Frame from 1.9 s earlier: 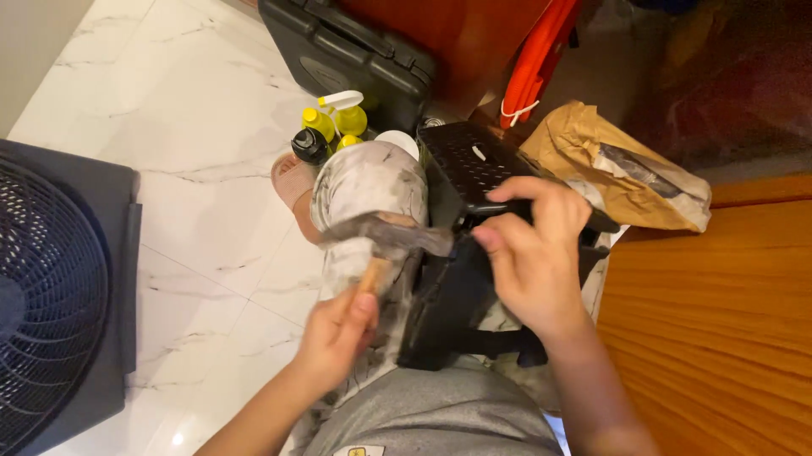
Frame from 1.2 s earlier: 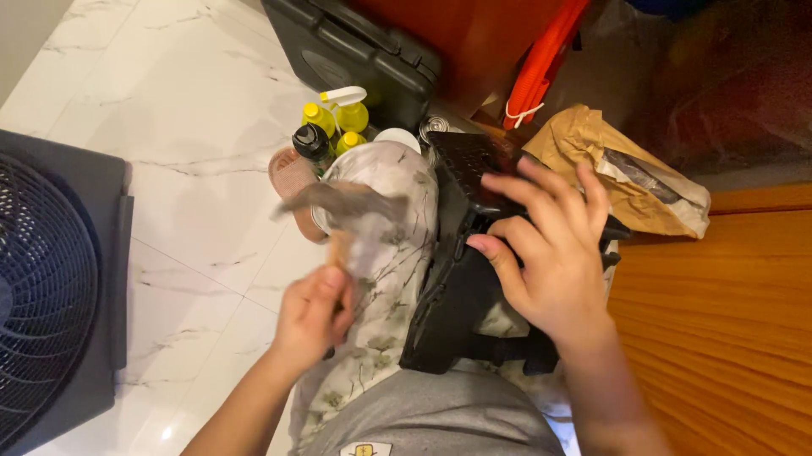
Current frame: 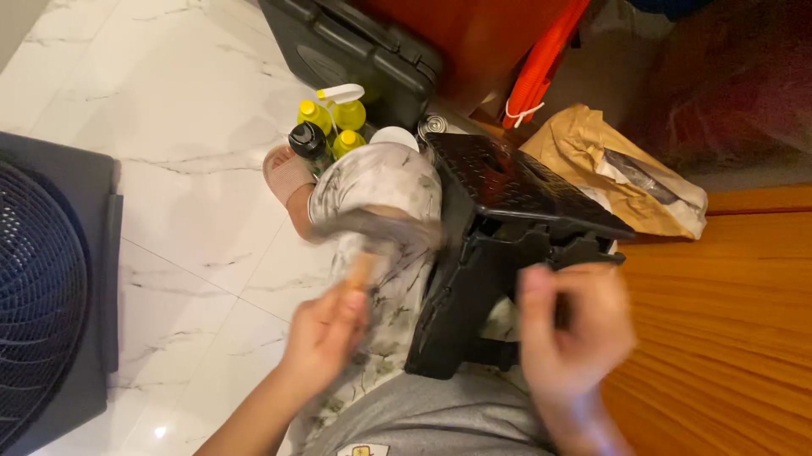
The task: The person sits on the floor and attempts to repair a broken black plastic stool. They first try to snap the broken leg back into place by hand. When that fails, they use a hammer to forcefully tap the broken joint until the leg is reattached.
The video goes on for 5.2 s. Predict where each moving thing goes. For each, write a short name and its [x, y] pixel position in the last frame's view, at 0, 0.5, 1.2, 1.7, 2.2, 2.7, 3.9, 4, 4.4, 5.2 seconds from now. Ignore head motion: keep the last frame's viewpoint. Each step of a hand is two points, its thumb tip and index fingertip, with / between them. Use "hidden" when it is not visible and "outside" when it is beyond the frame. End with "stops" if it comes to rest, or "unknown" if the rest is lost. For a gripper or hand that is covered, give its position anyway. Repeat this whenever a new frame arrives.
black plastic folding stool: [501, 247] [513, 249] [514, 245] [520, 228] [519, 222] [518, 221] [511, 221] stops
claw hammer with wooden handle: [364, 263] [269, 247] [331, 226] [346, 248] [342, 248] [343, 251] [295, 269] [237, 319] [352, 265] [331, 252]
left hand: [354, 296]/[359, 324] [277, 282]/[314, 304] [325, 264]/[337, 297] [331, 282]/[312, 284] [321, 288]/[283, 279] [340, 289]/[324, 256] [297, 303]/[299, 290] [323, 297]/[310, 287] [346, 296]/[318, 287] [326, 291]/[327, 276]
right hand: [530, 265]/[542, 279] [427, 319]/[483, 309] [453, 242]/[497, 251] [436, 250]/[492, 253] [425, 252]/[483, 257] [421, 255]/[477, 259] [423, 272]/[479, 251] [423, 273]/[478, 251] [425, 274]/[476, 247] [427, 264]/[485, 226]

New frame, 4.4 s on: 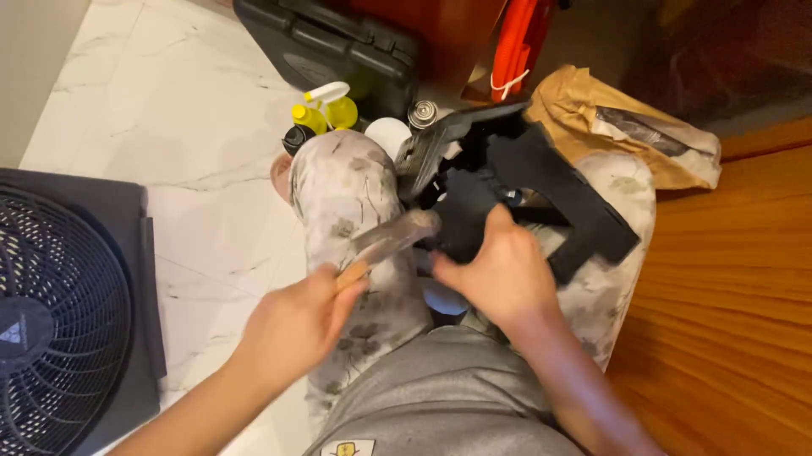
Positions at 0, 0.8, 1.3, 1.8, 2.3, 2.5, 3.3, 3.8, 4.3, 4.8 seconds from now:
black plastic folding stool: [510, 190] [513, 188] [480, 160] [477, 123] [488, 137] [484, 134] [477, 129] [475, 130] [470, 130] [480, 128]
claw hammer with wooden handle: [364, 260] [339, 248] [322, 178] [408, 124] [417, 141] [417, 140] [415, 128] [411, 135] stops
left hand: [361, 289]/[334, 285] [339, 286]/[339, 271] [380, 236]/[359, 242] [497, 196]/[450, 186] [517, 213]/[459, 194] [516, 215]/[460, 201] [510, 182]/[458, 170] [506, 181]/[455, 174] [496, 180]/[445, 167] [501, 188]/[447, 168]
right hand: [435, 259]/[483, 226] [433, 248]/[487, 203] [621, 174]/[574, 180] [565, 184]/[593, 182] [539, 196]/[559, 193] [537, 188]/[563, 190] [536, 171]/[557, 166] [536, 178]/[541, 174] [534, 173]/[539, 165] [528, 185]/[542, 182]

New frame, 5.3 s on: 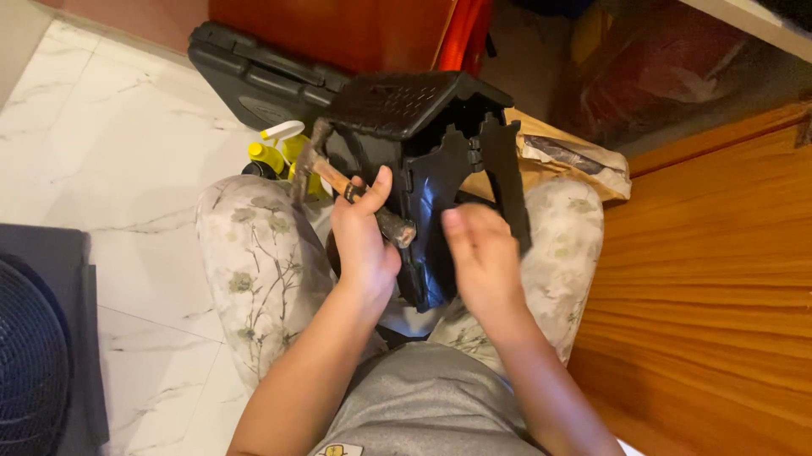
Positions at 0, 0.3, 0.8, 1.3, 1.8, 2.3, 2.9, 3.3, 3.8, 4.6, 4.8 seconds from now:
black plastic folding stool: [429, 177] [440, 173] [444, 163] [463, 171] [458, 168] [450, 168] [409, 167] [402, 166] [393, 159] [429, 134] [439, 143]
claw hammer with wooden handle: [335, 177] [344, 172] [349, 206] [365, 234] [358, 213] [351, 194] [336, 181] [336, 180] [335, 176] [355, 201] [358, 201]
left hand: [383, 170]/[368, 173] [375, 164]/[377, 167] [342, 158]/[362, 151] [362, 184]/[378, 172] [360, 178]/[375, 173] [359, 171]/[372, 171] [381, 175]/[363, 178] [391, 176]/[367, 180] [398, 177]/[372, 178] [335, 160]/[359, 158] [345, 162]/[366, 155]
right hand: [451, 213]/[452, 216] [441, 224]/[447, 238] [484, 261]/[473, 255] [485, 231]/[487, 213] [516, 228]/[483, 225] [491, 236]/[462, 266] [433, 138]/[441, 148] [440, 145]/[430, 152] [458, 148]/[455, 165] [432, 253]/[449, 217] [449, 222]/[430, 216]

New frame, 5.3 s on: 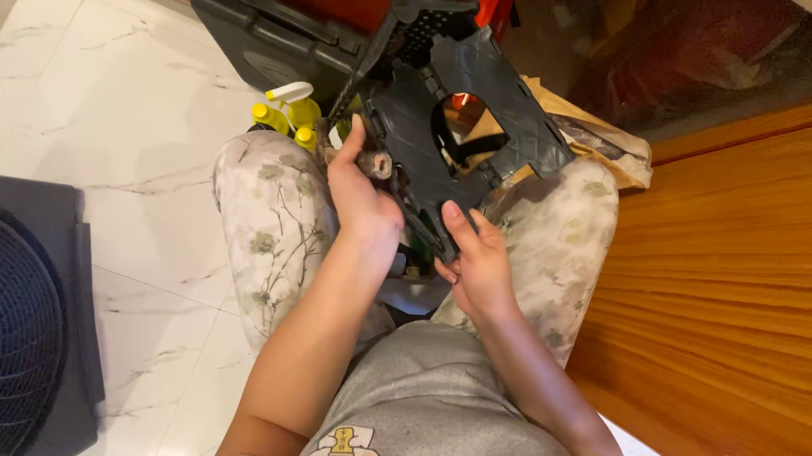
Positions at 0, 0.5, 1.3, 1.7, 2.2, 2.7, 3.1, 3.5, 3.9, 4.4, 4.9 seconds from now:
black plastic folding stool: [454, 114] [497, 129] [498, 127] [487, 129] [472, 124] [471, 123] [480, 123] [485, 121] [481, 123] [489, 137] [468, 157]
claw hammer with wooden handle: [368, 158] [381, 147] [388, 139] [376, 148] [375, 158] [368, 151] [370, 151] [373, 151] [371, 152] [363, 151] [313, 224]
left hand: [356, 118]/[376, 111] [402, 110]/[408, 105] [413, 102]/[411, 93] [403, 106]/[412, 104] [394, 119]/[406, 121] [393, 122]/[400, 122] [391, 119]/[399, 122] [396, 121]/[404, 130] [394, 122]/[402, 134] [406, 159]/[399, 177] [331, 289]/[332, 280]
right hand: [453, 206]/[446, 220] [465, 229]/[471, 250] [475, 229]/[480, 248] [499, 207]/[489, 195] [515, 185]/[468, 157] [508, 197]/[479, 166] [476, 211]/[482, 191] [453, 210]/[463, 199] [439, 220]/[453, 214] [468, 251]/[490, 227] [474, 256]/[492, 238]

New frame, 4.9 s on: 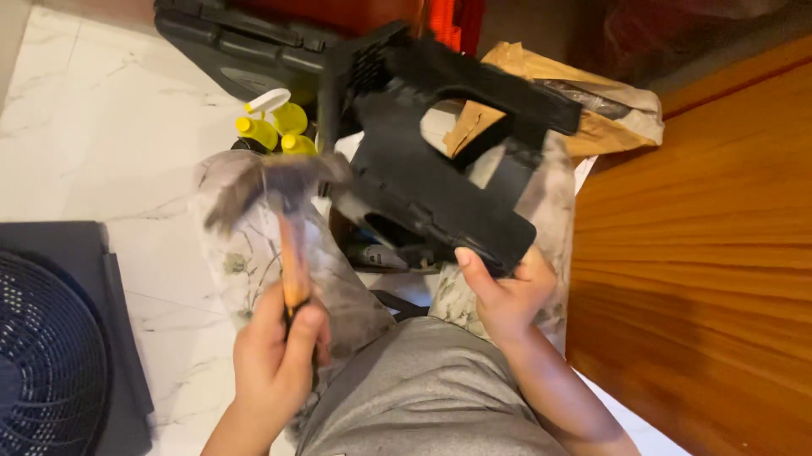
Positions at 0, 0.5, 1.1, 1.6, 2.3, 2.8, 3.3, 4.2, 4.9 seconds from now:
black plastic folding stool: [444, 146] [414, 157] [394, 174] [406, 149] [398, 147] [405, 158] [457, 160] [462, 145] [463, 164]
claw hammer with wooden handle: [289, 241] [367, 297] [436, 197] [462, 178] [456, 182] [454, 174] [456, 132] [355, 224] [295, 220]
left hand: [314, 303]/[318, 293] [358, 345]/[344, 319] [419, 282]/[408, 217] [448, 244]/[435, 216] [441, 243]/[432, 220] [439, 251]/[427, 212] [448, 206]/[416, 161] [388, 266]/[365, 273] [315, 252]/[311, 259]
right hand: [463, 250]/[481, 227] [456, 259]/[471, 239] [437, 281]/[447, 252] [454, 238]/[487, 226] [453, 226]/[486, 216] [454, 251]/[486, 207] [467, 231]/[491, 194] [509, 239]/[512, 255] [456, 208]/[483, 212]

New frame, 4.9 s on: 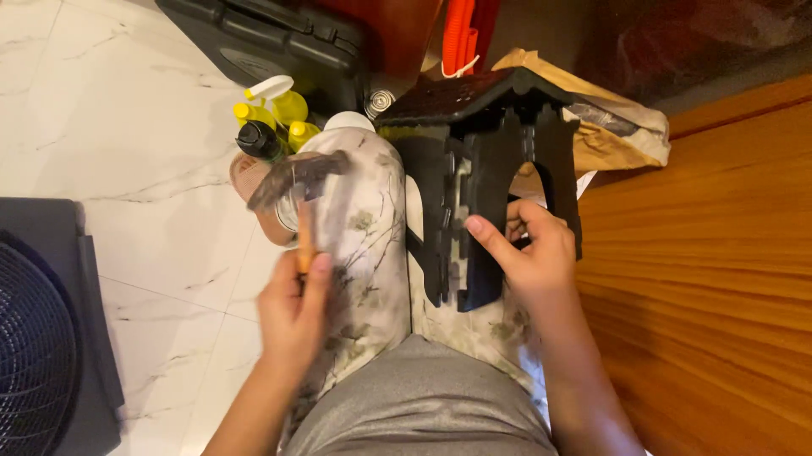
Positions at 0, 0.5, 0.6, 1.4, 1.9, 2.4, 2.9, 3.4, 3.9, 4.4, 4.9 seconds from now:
black plastic folding stool: [482, 177] [477, 190] [469, 188] [474, 189] [488, 175] [466, 157] [462, 167] [458, 159] [464, 132] [455, 115] [495, 169]
claw hammer with wooden handle: [306, 222] [243, 281] [251, 286] [234, 274] [214, 229] [300, 234] [286, 254] [184, 228] [264, 292] [286, 303] hidden
left hand: [325, 257]/[319, 262] [258, 281]/[267, 302] [266, 281]/[271, 300] [251, 276]/[261, 288] [215, 274]/[211, 259] [268, 279]/[237, 263] [260, 285]/[232, 267] [196, 266]/[180, 275] [277, 299]/[267, 308] [274, 222]/[261, 223] [483, 191]/[466, 184]
right hand: [473, 222]/[498, 227] [461, 239]/[481, 216] [457, 250]/[507, 209] [432, 250]/[447, 233] [356, 268]/[394, 209] [370, 264]/[372, 228] [370, 255]/[370, 235] [371, 268]/[371, 242] [432, 233]/[432, 206] [435, 218]/[463, 211] [485, 247]/[525, 218]

